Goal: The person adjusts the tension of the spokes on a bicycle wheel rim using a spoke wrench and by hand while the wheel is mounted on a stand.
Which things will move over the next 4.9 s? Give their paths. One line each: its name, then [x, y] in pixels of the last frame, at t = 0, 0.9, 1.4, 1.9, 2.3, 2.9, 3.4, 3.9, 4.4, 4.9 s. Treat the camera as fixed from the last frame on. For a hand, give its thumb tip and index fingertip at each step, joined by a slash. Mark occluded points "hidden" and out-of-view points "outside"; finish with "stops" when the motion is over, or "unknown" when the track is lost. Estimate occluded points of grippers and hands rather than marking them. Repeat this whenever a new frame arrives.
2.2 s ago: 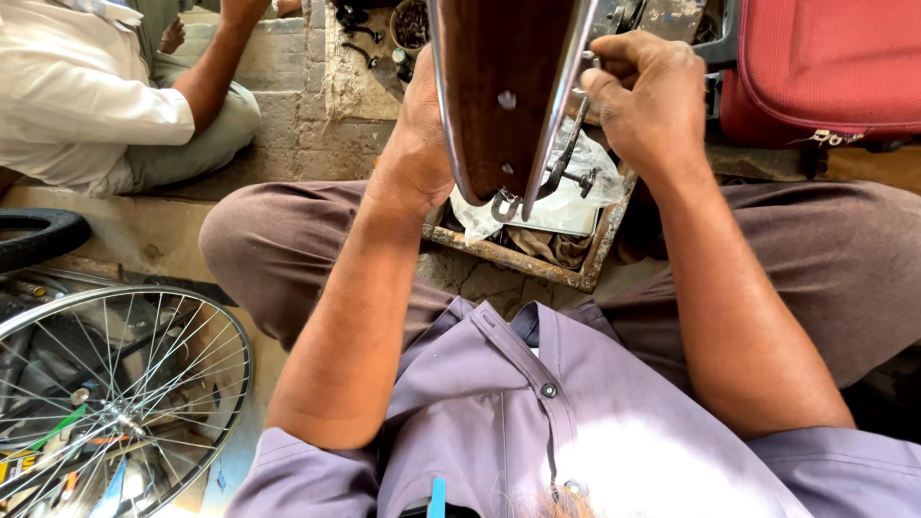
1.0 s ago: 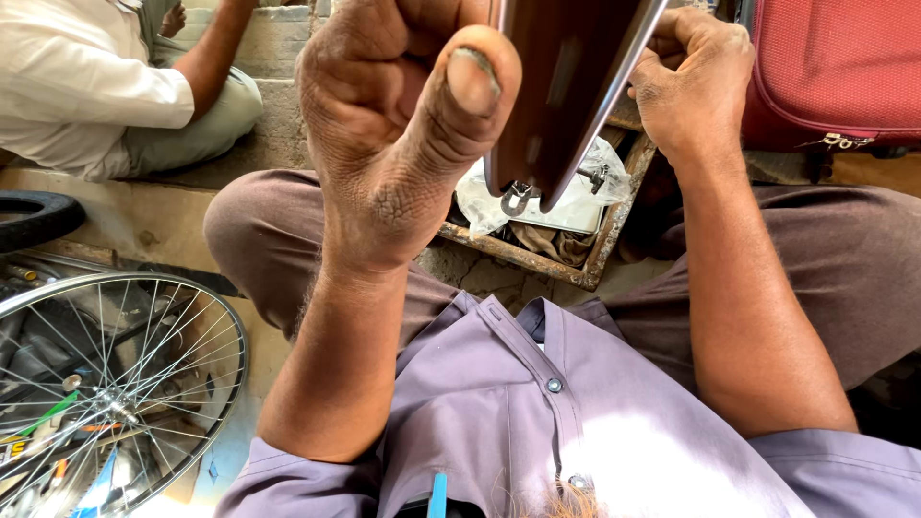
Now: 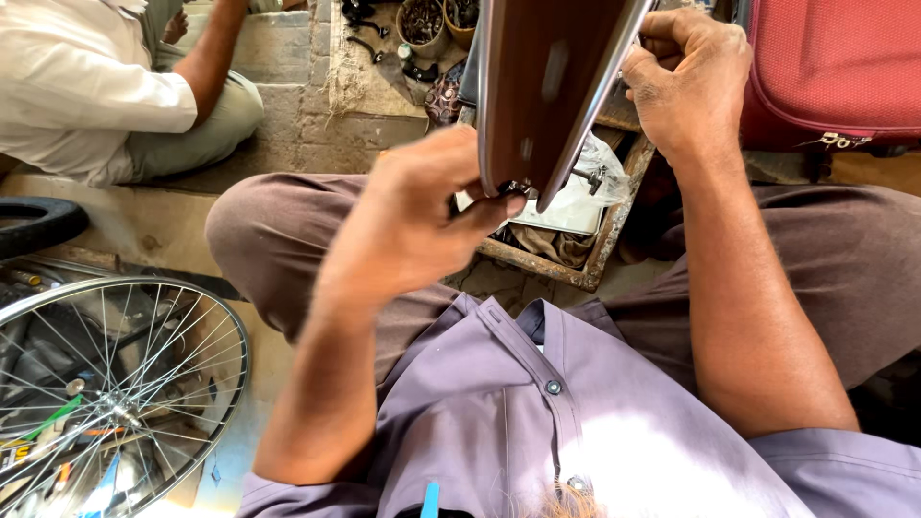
left hand: [522, 198]/[523, 179] [521, 150]/[501, 107] [542, 147]/[500, 126] [522, 185]/[518, 153] [520, 189]/[511, 167] [518, 185]/[513, 165] [516, 189]/[511, 156] [516, 188]/[511, 157] [519, 158]/[513, 137] [521, 186]/[514, 158]
right hand: [629, 44]/[629, 24] [620, 63]/[623, 37] [619, 66]/[617, 37] [623, 64]/[623, 35] [618, 64]/[620, 42] [611, 65]/[615, 48] [562, 121]/[562, 105] [561, 129]/[566, 119] [560, 162]/[546, 127] [626, 30]/[632, 12]

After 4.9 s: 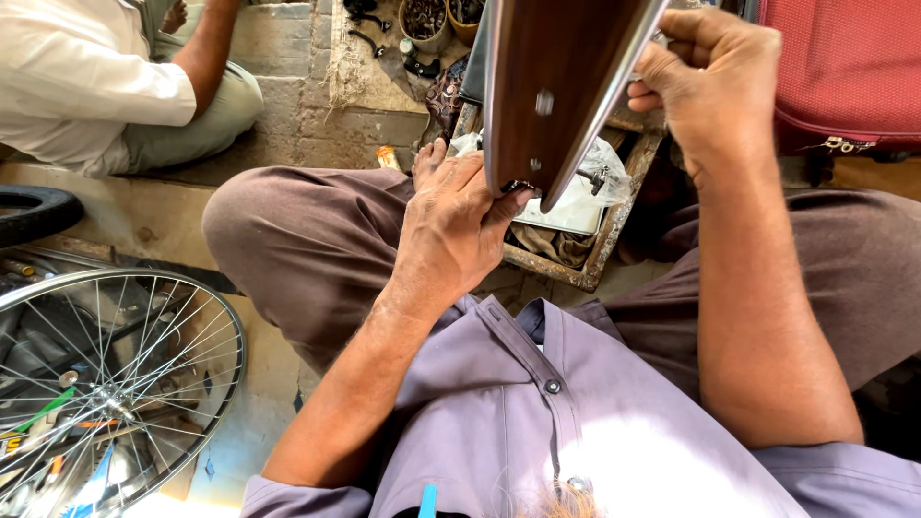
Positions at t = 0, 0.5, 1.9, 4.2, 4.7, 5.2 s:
left hand: [525, 192]/[518, 165] [526, 189]/[510, 146] [528, 204]/[503, 168] unknown
right hand: [631, 38]/[637, 20] [633, 47]/[631, 38] [625, 43]/[618, 42] [671, 204]/[657, 189] [648, 181]/[639, 164] [573, 135]/[598, 133]

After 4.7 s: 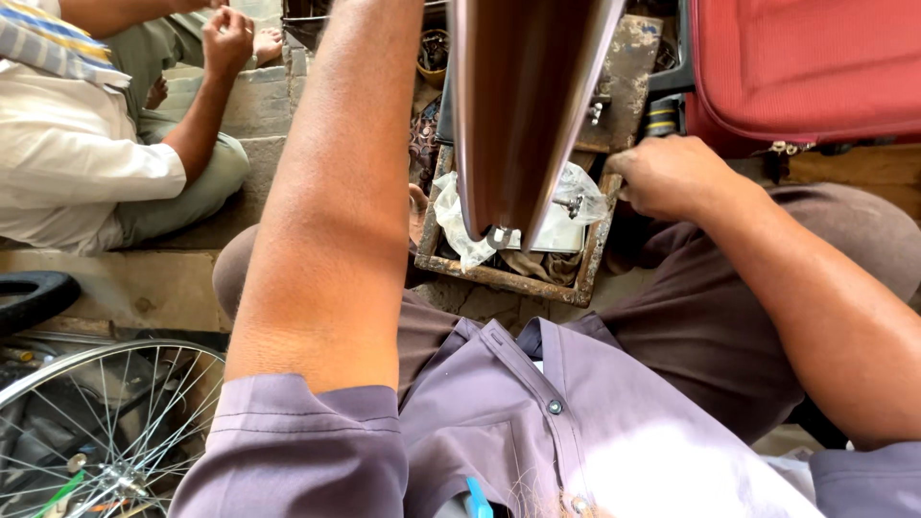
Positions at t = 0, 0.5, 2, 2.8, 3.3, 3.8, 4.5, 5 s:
bicycle wheel with rusty brown rim channel: hidden hidden [457, 62] [463, 30] [461, 28] [461, 20] [461, 24] [536, 31]
right hand: [626, 192]/[616, 176] [548, 160]/[572, 155] [560, 191]/[583, 175] [542, 203]/[577, 173] [542, 205]/[577, 173] [545, 199]/[583, 171] stops

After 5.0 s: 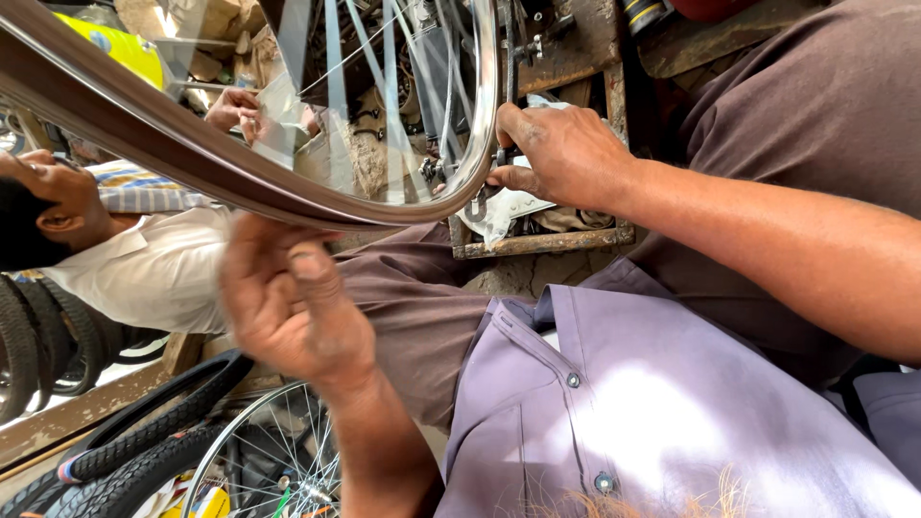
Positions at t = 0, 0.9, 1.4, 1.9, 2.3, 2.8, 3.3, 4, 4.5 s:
bicycle wheel with rusty brown rim channel: [295, 115] [292, 118] [304, 122] [306, 122] [313, 117] [306, 123] [318, 116] stops
left hand: [329, 244]/[290, 206] [414, 218]/[410, 198] [448, 214]/[437, 190] [432, 216]/[431, 193] [331, 265]/[286, 217] [405, 230]/[390, 189] [289, 277]/[222, 220] [338, 259]/[300, 201] [371, 233]/[356, 211]

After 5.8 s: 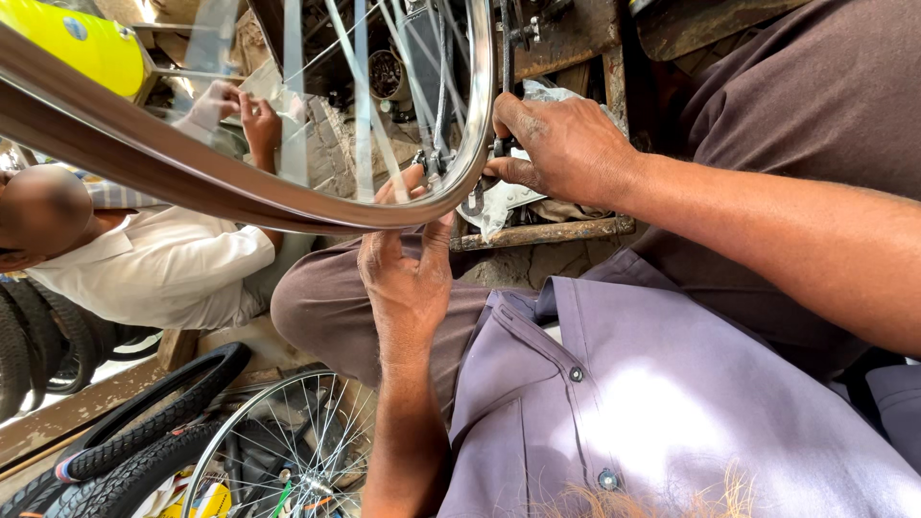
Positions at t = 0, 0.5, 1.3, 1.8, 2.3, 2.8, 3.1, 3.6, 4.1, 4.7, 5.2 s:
left hand: [451, 209]/[419, 173] [450, 210]/[419, 175] [448, 213]/[414, 179] [378, 223]/[367, 199] [459, 213]/[432, 179] [392, 228]/[359, 182] [390, 221]/[375, 198] [449, 210]/[418, 179] [437, 210]/[413, 179] [366, 234]/[359, 213] [361, 227]/[342, 203]

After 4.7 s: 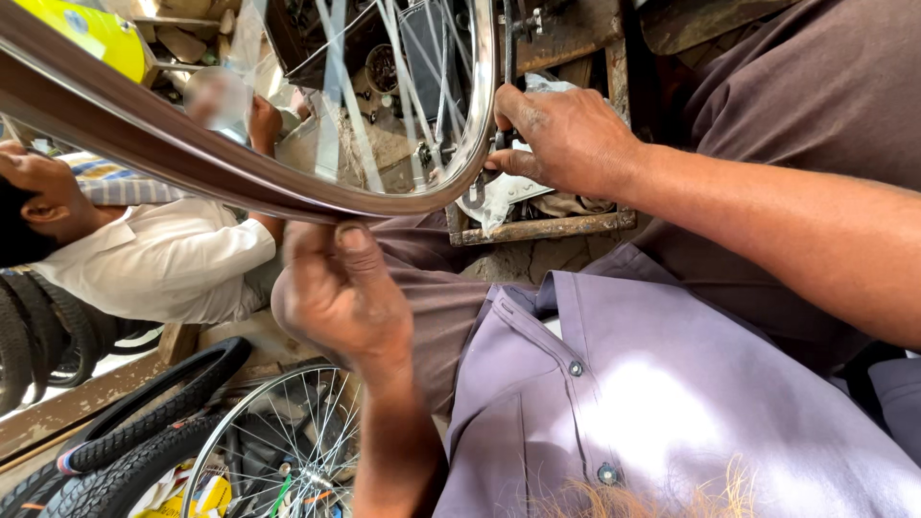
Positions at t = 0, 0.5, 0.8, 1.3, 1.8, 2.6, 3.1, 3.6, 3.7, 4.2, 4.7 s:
bicycle wheel with rusty brown rim channel: [295, 115] [295, 114] [297, 116] [289, 127] [283, 123] [266, 104] [264, 112] [285, 117] [289, 118] [311, 105] [294, 123]
round metal spoke wrench: hidden hidden hidden hidden hidden [490, 94] [457, 101] [445, 109] [447, 105] [444, 137] hidden
left hand: [366, 230]/[359, 209] [361, 223]/[342, 199] [342, 224]/[334, 214] [424, 211]/[413, 189] [424, 196]/[412, 167] [363, 81]/[398, 51] [394, 71]/[446, 74] [401, 68]/[441, 59] [404, 68]/[438, 56] [374, 78]/[406, 53] [372, 88]/[401, 62]
right hand: [491, 168]/[513, 125] [487, 173]/[511, 128] [488, 172]/[512, 127] [487, 172]/[509, 127] [489, 175]/[509, 123] [495, 88]/[473, 65] [465, 98]/[452, 74] [447, 103]/[437, 87] [450, 100]/[439, 82] [432, 134]/[440, 122] [431, 141]/[428, 122]

